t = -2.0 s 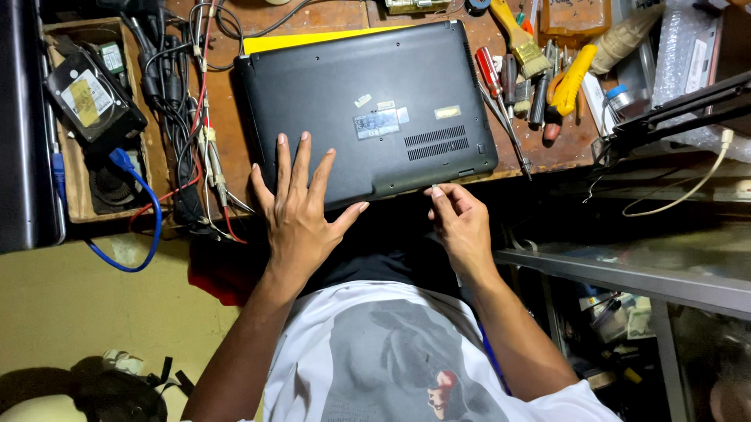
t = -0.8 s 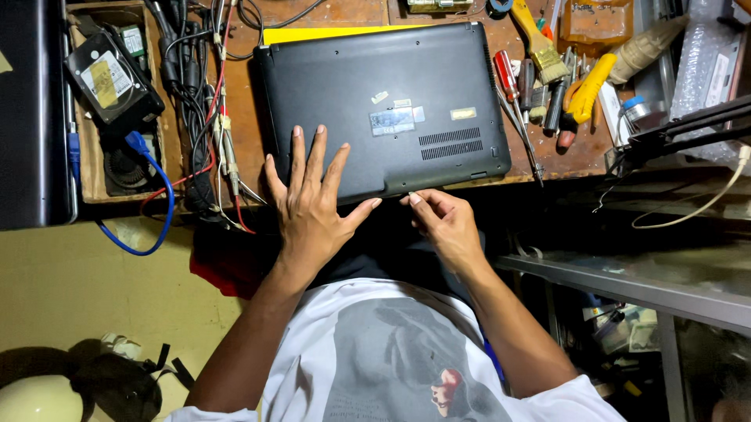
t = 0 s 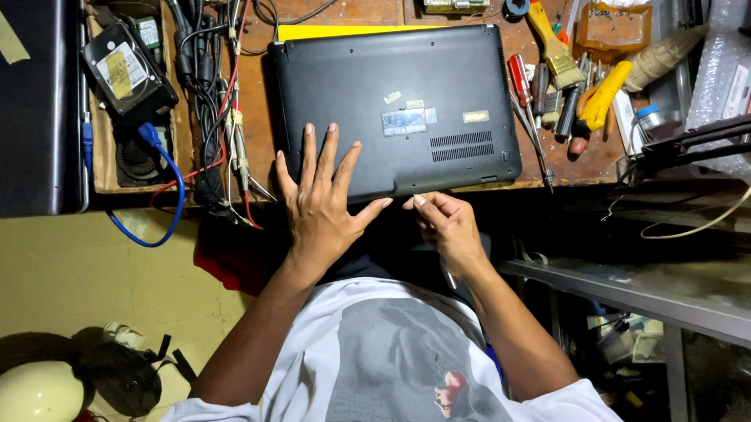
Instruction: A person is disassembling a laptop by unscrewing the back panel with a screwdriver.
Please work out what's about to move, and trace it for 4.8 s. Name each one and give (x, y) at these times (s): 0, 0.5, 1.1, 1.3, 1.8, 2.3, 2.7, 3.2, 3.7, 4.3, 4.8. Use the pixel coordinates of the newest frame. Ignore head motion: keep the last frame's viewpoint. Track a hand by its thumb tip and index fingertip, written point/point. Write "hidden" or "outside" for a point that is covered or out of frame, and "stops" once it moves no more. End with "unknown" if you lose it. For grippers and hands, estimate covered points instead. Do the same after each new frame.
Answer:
thin metal pry tool: (447, 270) (446, 278) (422, 281) (415, 274) (394, 276) (373, 278) (365, 273) hidden hidden hidden hidden
left hand: (390, 199)/(358, 147) (384, 199)/(344, 147) (351, 203)/(285, 160) (350, 205)/(283, 160) (330, 207)/(274, 161) (319, 209)/(270, 163) (312, 207)/(266, 163) (315, 202)/(272, 160) (327, 204)/(269, 152) (322, 210)/(264, 150) (323, 205)/(277, 166)
right hand: (417, 197)/(408, 204) (410, 200)/(402, 207) (388, 206)/(379, 212) (391, 204)/(381, 210) (364, 215)/(356, 222) (340, 211)/(332, 219) (340, 208)/(331, 214) (369, 207)/(397, 187) (372, 197)/(395, 178) (375, 199)/(396, 186) (397, 139)/(396, 133)

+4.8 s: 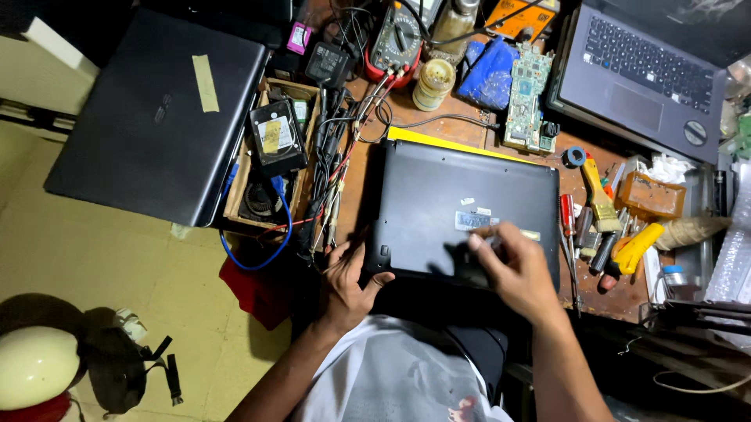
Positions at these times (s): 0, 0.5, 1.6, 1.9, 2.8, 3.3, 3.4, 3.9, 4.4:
thin metal pry tool: hidden (450, 126) (368, 167) (360, 169) (388, 82) (382, 91) stops
left hand: (396, 277)/(368, 235) (382, 258)/(370, 242) (376, 234)/(362, 247) (376, 216)/(362, 233) (379, 163)/(379, 185) stops
right hand: (471, 244)/(470, 238) (495, 100)/(455, 95) (365, 176)/(372, 167) (356, 176)/(367, 169) (381, 77)/(378, 106) (369, 101)/(379, 108) (367, 101)/(379, 109) (368, 100)/(375, 112) (367, 102)/(373, 111)

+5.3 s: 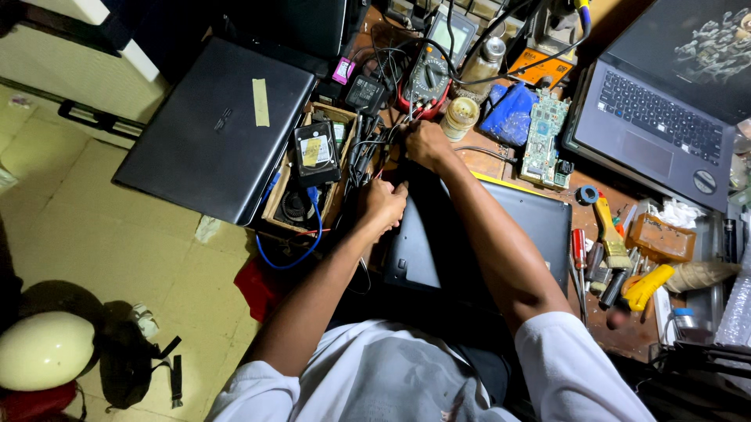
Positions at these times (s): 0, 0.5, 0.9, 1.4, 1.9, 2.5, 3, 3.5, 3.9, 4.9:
thin metal pry tool: (413, 120) (406, 112) (405, 112) (418, 111) (415, 114) (416, 116) (415, 116) (414, 115) (410, 111) (422, 99)
right hand: (405, 154)/(415, 143) (399, 157)/(412, 143) (396, 146)/(411, 140) (404, 129)/(405, 140) (401, 128)/(404, 138) (404, 125)/(407, 140) (403, 125)/(405, 139) (401, 127)/(406, 141) (401, 127)/(405, 140) (422, 123)/(432, 142)

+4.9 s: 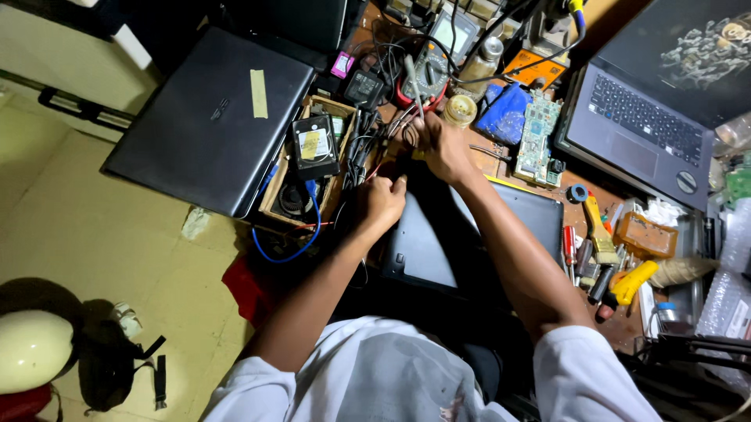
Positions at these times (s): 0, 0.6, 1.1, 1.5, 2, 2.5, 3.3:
black laptop with stickers on its underside: (472, 232) (476, 232) (481, 235) (478, 235) (484, 234) (520, 211) (599, 197)
thin metal pry tool: (417, 96) (562, 199) hidden hidden hidden hidden (633, 294)
left hand: (404, 179)/(397, 197) (417, 187)/(397, 194) (405, 188)/(404, 200) (404, 189)/(401, 199) (420, 187)/(410, 193) (465, 155)/(448, 162) (651, 147)/(678, 149)
right hand: (416, 120)/(425, 139) (546, 211)/(561, 229) (586, 236)/(591, 243) (573, 243)/(582, 247) (495, 186)/(507, 176) (545, 156)/(561, 173) (613, 244)/(577, 244)

